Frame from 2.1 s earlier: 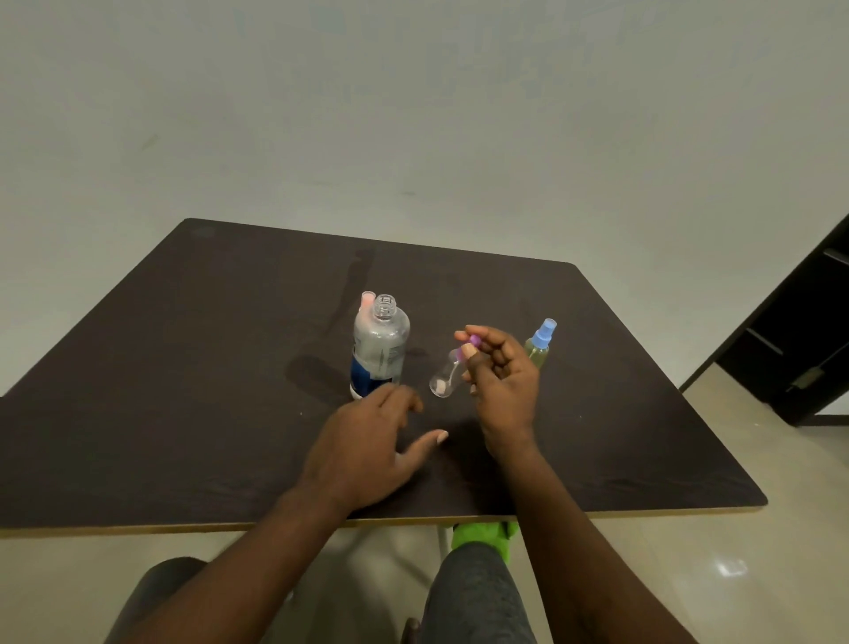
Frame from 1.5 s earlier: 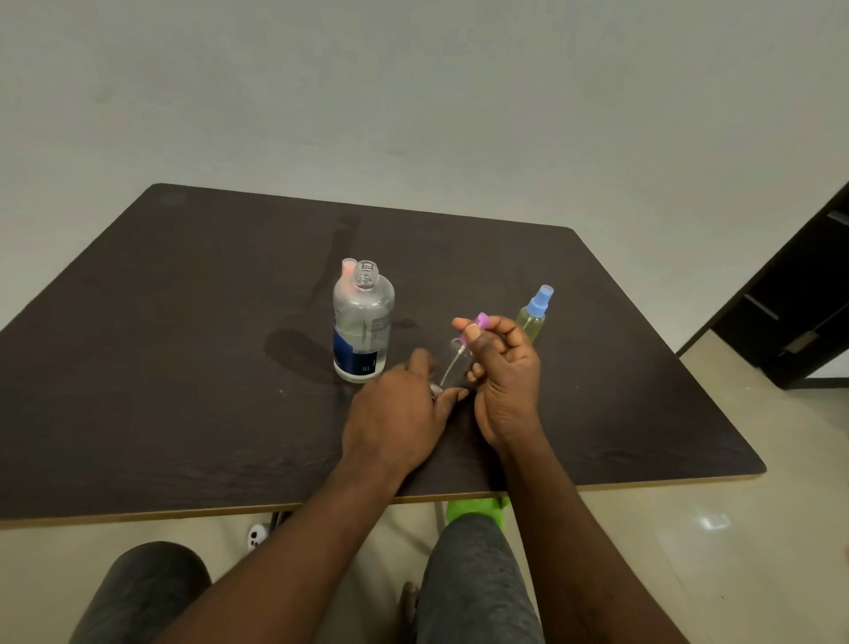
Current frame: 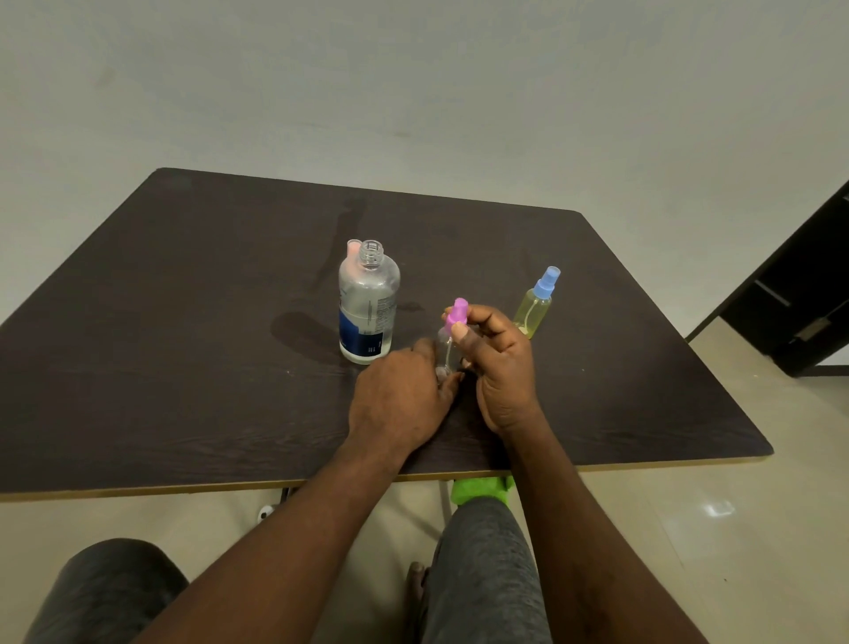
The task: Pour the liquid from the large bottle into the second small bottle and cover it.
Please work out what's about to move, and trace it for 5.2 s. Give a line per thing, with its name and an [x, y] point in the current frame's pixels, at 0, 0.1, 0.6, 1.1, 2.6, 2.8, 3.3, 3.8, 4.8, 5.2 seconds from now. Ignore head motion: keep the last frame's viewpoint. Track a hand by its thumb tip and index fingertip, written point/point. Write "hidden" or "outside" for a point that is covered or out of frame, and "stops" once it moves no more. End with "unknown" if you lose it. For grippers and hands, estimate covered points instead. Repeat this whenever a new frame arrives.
large clear bottle with blue label: [367, 305] [367, 305] [367, 305] [367, 305] [368, 300] [368, 297] [391, 302] [386, 300] [388, 295] [390, 293]
small clear bottle: [447, 356] [447, 357] [450, 350] [443, 344] [458, 341] stops
purple spray cap with tube: [456, 315] [458, 319] [500, 249] [441, 292] [452, 291] stops
left hand: [460, 364]/[431, 355] [460, 364]/[432, 352] [459, 365]/[428, 359] [450, 362]/[421, 358] [397, 330]/[331, 287] [403, 326]/[342, 291] [395, 338]/[360, 274] [367, 330]/[361, 264] [356, 323]/[367, 254] [356, 318]/[369, 251]
right hand: [451, 330]/[454, 312] [445, 333]/[454, 309] [494, 255]/[489, 253] [438, 295]/[455, 286] [450, 352]/[461, 323] [449, 353]/[458, 324] [445, 353]/[458, 325] [449, 351]/[463, 318] stops

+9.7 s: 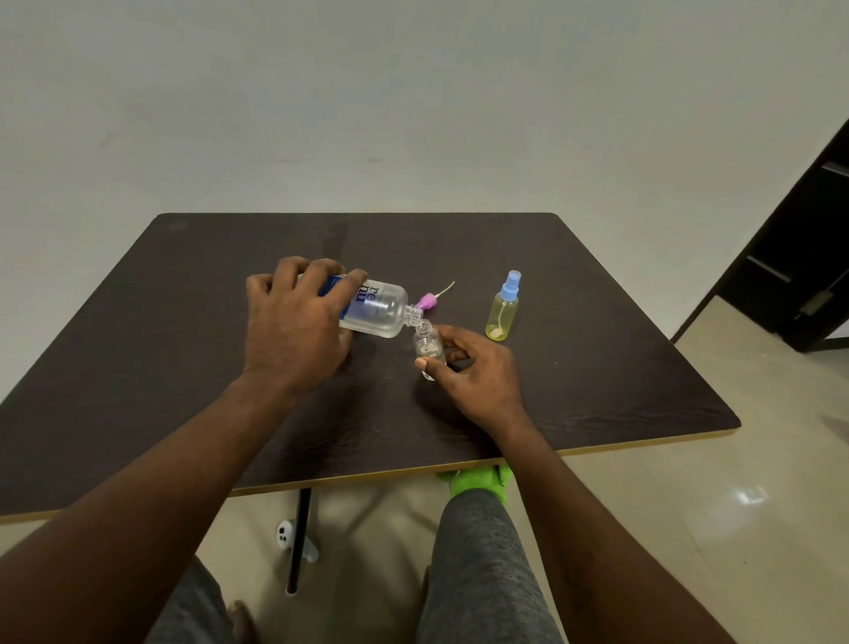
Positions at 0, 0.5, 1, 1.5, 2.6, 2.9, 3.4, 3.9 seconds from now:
large clear bottle with blue label: [366, 307] [365, 305] [368, 305] [366, 304] [369, 306] [372, 318] [334, 326] [304, 335]
left hand: [336, 325]/[343, 268] [334, 325]/[341, 268] [337, 323]/[346, 267] [338, 322]/[344, 265] [338, 325]/[345, 268] [353, 342]/[349, 284] [355, 351]/[311, 312] [308, 362]/[265, 359]

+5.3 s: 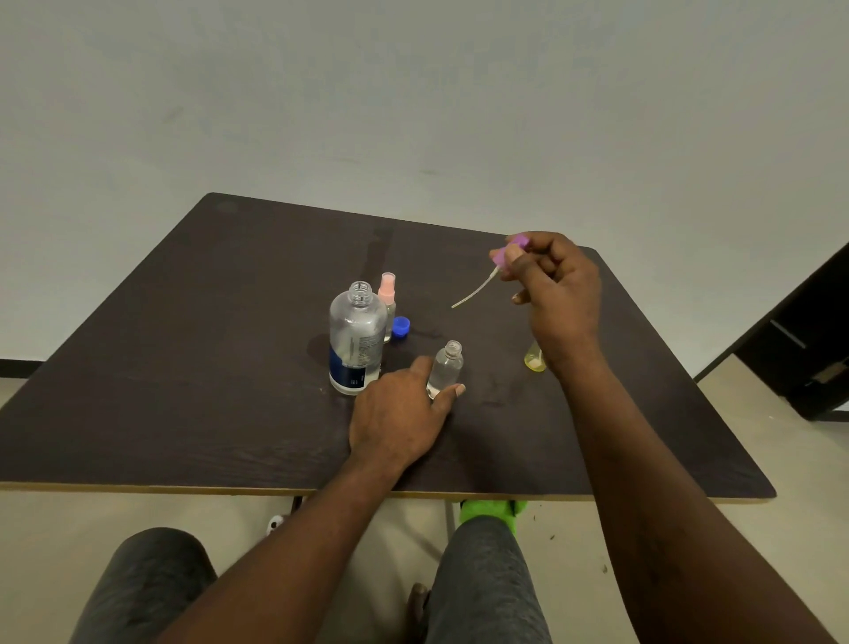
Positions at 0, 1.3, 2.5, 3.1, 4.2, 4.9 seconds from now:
purple spray cap with tube: [508, 252] [456, 321] [456, 339] stops
left hand: [461, 380]/[433, 376] [461, 380]/[435, 363] [460, 381]/[432, 370] [458, 381]/[432, 369] [456, 384]/[430, 368] [441, 385]/[424, 374]
right hand: [514, 248]/[513, 245] [458, 327]/[458, 313] [452, 346]/[458, 334] [512, 346]/[485, 360] [456, 350]/[449, 338] [435, 375]/[444, 350]

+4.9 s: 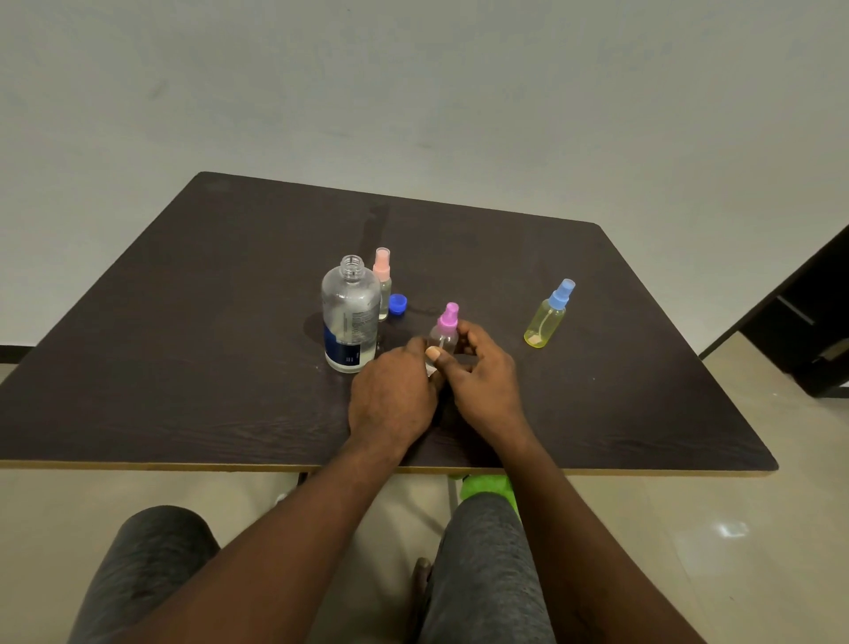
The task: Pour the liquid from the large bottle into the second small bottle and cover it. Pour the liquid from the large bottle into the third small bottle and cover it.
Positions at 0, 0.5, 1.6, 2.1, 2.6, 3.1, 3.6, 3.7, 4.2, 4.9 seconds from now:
small clear bottle: [442, 345] [435, 300] [429, 291] stops
purple spray cap with tube: [448, 317] [443, 267] [436, 258] stops
small yellow bottle: [544, 324] [544, 324] [541, 320] [452, 365] [448, 365] [444, 361] [442, 359] [443, 360] [444, 352] [444, 340]
light blue spray cap with tube: [561, 293] [561, 293] [556, 295] [465, 337] [459, 341] [455, 330] [458, 328] [457, 329] [550, 258] hidden
left hand: [439, 361]/[421, 350] [444, 360]/[419, 342] [448, 366]/[434, 350] [457, 378]/[440, 355] [453, 379]/[440, 359] [453, 377]/[434, 366] [454, 375]/[434, 360] [454, 375]/[435, 360] [455, 374]/[434, 357] [463, 367]/[438, 335]
right hand: [432, 351]/[441, 326] [426, 300]/[440, 280] [522, 326]/[550, 310] [459, 355]/[472, 334] [450, 350]/[443, 325] [459, 342]/[464, 310] [449, 346]/[460, 320] [442, 347]/[458, 323] [529, 270]/[540, 254] [497, 281]/[489, 268]

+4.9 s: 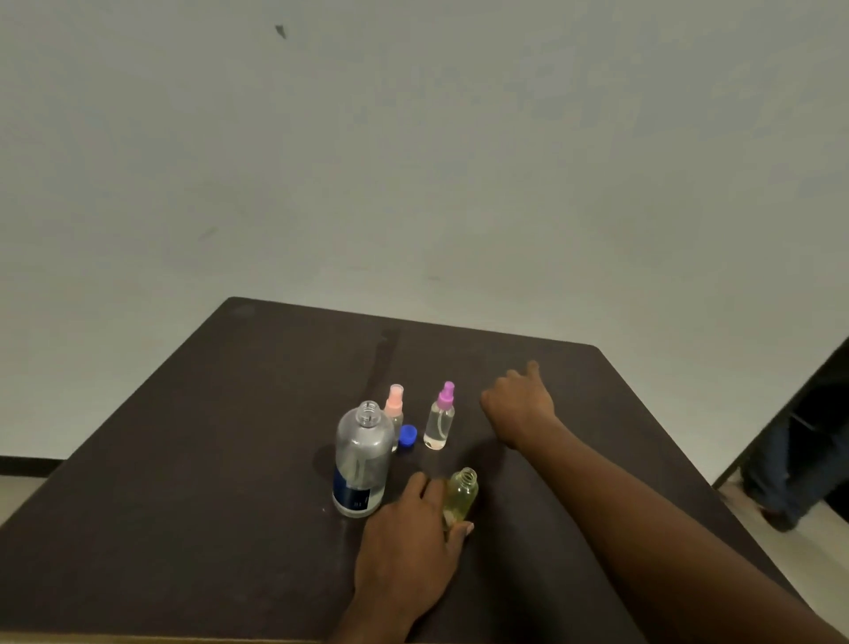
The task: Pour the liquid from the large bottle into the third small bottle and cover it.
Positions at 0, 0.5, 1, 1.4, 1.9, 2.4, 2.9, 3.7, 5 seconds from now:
large clear bottle with blue label: [362, 462] [362, 462] [362, 462] [362, 462] [362, 462] [361, 455] [394, 466] [395, 452] [402, 448]
left hand: [476, 514]/[449, 474] [475, 511]/[448, 467] [473, 514]/[450, 484] [448, 513]/[443, 497] [431, 534]/[424, 514] [394, 493]/[338, 434] [393, 497]/[377, 430] [372, 476]/[386, 410] [373, 463]/[400, 402]
right hand: [505, 413]/[497, 398] [492, 413]/[492, 381] [484, 468]/[492, 462] [446, 520]/[455, 492] [447, 517]/[459, 496] [440, 517]/[463, 496] [451, 511]/[468, 491] [458, 510]/[474, 480] [454, 512]/[472, 480]

